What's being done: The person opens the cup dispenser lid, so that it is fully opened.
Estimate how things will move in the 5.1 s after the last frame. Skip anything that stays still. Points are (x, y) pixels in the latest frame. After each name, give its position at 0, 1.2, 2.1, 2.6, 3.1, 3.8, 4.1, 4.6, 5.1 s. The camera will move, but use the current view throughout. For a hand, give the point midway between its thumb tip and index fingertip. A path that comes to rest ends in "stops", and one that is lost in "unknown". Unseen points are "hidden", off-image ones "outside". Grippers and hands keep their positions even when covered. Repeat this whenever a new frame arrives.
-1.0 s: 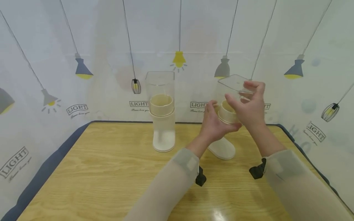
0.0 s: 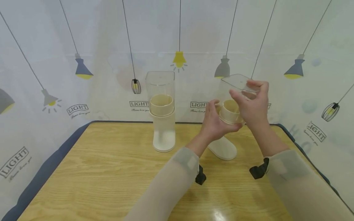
clear plastic dispenser lid: (234, 96) (235, 95) (239, 91) (256, 87) (273, 89) (289, 106) (291, 111) (288, 125) (280, 131)
right hand: (237, 87) (233, 87) (243, 82) (260, 78) (278, 79) (291, 93) (294, 97) (288, 115) (282, 122)

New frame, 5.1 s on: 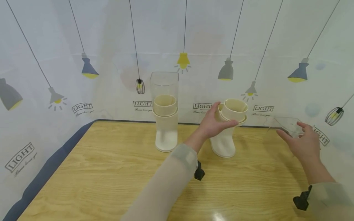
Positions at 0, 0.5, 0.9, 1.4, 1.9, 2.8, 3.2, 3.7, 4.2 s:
right hand: (285, 125) (281, 125) (280, 124) (279, 123) (279, 122) (278, 122) (253, 127) (229, 125) (215, 121)

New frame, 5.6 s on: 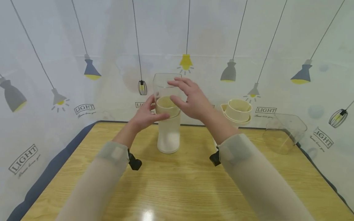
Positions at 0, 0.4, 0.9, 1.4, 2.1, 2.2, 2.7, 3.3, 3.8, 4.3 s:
left hand: (165, 103) (165, 106) (167, 109) (170, 111) stops

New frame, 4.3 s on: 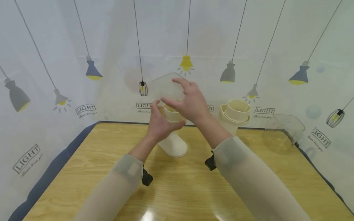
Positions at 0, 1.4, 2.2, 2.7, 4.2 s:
clear plastic dispenser lid: (169, 93) (192, 86) (239, 89) (280, 102) (303, 152)
right hand: (169, 89) (197, 78) (245, 83) (284, 95) (302, 140)

